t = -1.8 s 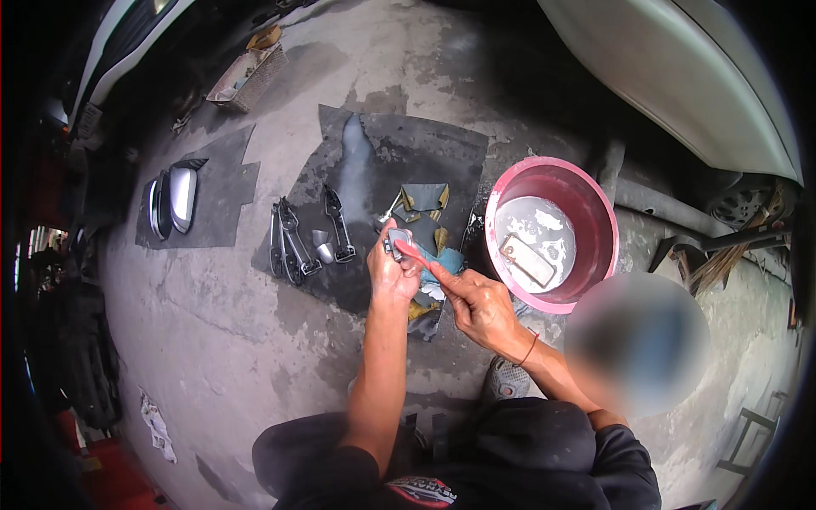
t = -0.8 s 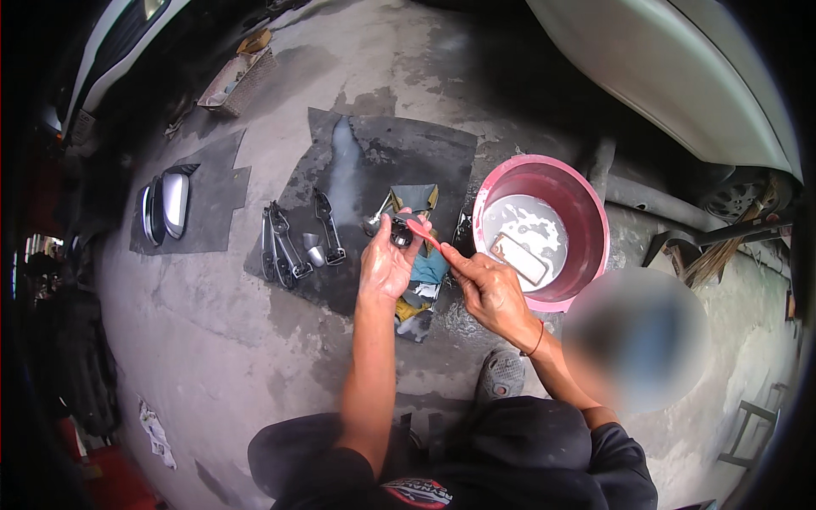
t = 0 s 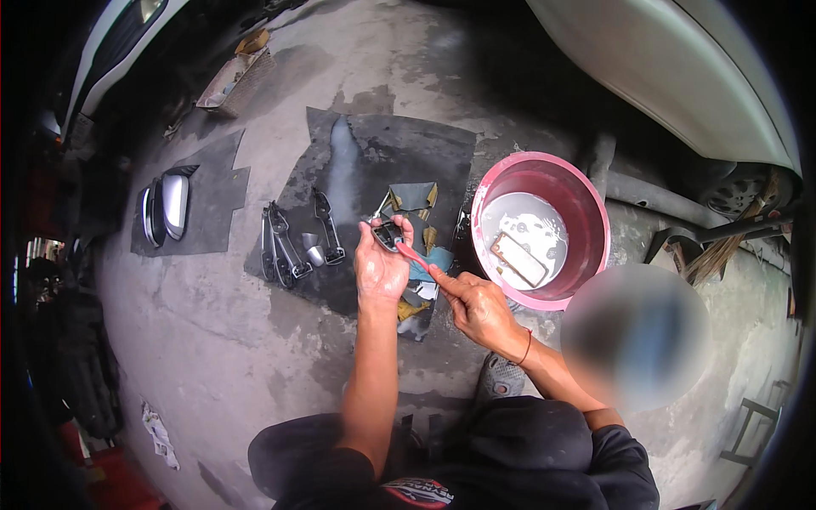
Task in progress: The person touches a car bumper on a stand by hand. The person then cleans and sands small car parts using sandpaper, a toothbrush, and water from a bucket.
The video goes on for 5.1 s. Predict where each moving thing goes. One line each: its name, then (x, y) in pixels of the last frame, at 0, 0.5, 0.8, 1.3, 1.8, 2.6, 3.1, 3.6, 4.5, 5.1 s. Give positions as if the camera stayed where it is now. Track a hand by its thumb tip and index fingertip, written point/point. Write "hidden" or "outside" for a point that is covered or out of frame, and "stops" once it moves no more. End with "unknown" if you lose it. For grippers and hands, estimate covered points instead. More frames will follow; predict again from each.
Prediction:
red toothbrush: (420, 260) (420, 262) (429, 241) (417, 251) (408, 259) (426, 251) (424, 258) (426, 253) (409, 249) (429, 288)
small silver door handle cap: (388, 235) (391, 251) (392, 249) (402, 255) (399, 255) (395, 248) (407, 256) (413, 256) (336, 247) (432, 230)
left hand: (358, 220)/(377, 222) (352, 220)/(382, 222) (338, 223)/(389, 210) (357, 230)/(403, 223) (349, 233)/(400, 224) (360, 282)/(368, 197) (384, 287)/(377, 200) (422, 308)/(349, 203) (324, 237)/(331, 232) (420, 204)/(440, 207)
right hand: (455, 291)/(437, 265) (451, 295)/(431, 270) (460, 275)/(444, 247) (457, 287)/(433, 262) (460, 283)/(439, 250) (468, 285)/(446, 254) (466, 288)/(446, 265) (467, 284)/(448, 264) (437, 280)/(425, 249) (432, 314)/(435, 308)

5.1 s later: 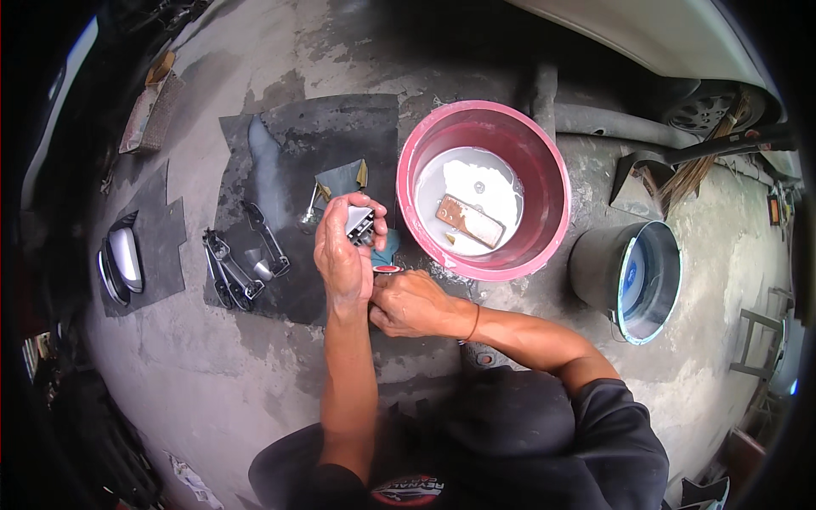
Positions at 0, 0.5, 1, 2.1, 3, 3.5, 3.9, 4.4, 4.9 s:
red toothbrush: (388, 269) (351, 267) stops
small silver door handle cap: (360, 223) (419, 191) (458, 171) (306, 333) (313, 341) (311, 341) (319, 350) (328, 352) (276, 325)
folded yellow sandpaper: hidden hidden hidden (335, 344) (340, 339) (346, 282) (347, 300) (353, 310) (349, 290)
left hand: (338, 198)/(362, 194) (448, 193)/(440, 187) (476, 186)/(469, 160) (277, 316)/(303, 314) (293, 320)/(311, 328) (278, 323)/(308, 327) (287, 325)/(320, 332) (292, 325)/(327, 333) (249, 310)/(272, 314)
right hand: (391, 307)/(393, 299) (475, 189)/(478, 179) (480, 178)/(477, 171) (344, 362)/(287, 347) (347, 367)/(296, 353) (337, 320)/(316, 299) (323, 337)/(319, 326) (335, 346)/(327, 338) (333, 327)/(307, 319)

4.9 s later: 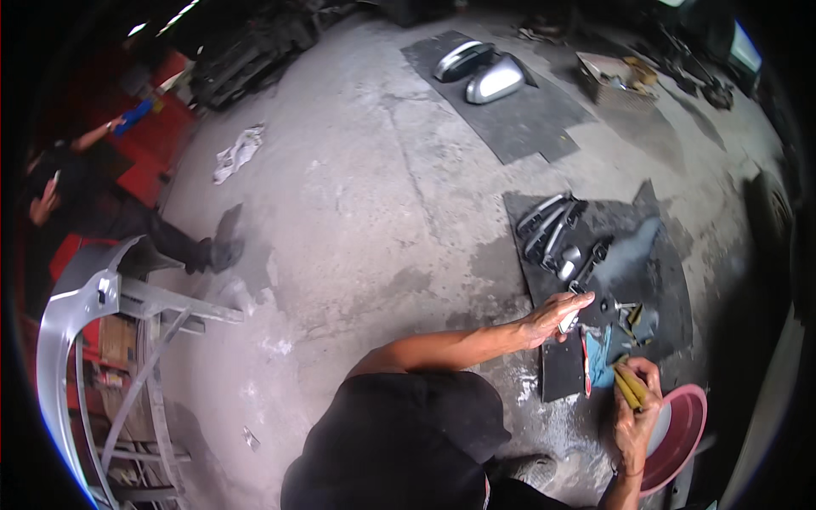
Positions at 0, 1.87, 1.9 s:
small silver door handle cap: (569, 319) (478, 218) (510, 256)
folded yellow sandpaper: (629, 385) (649, 342) (642, 344)
left hand: (582, 294)/(573, 311) (457, 210)/(457, 212) (498, 256)/(493, 256)
right hand: (616, 388)/(616, 367) (653, 358)/(648, 347) (641, 357)/(637, 347)

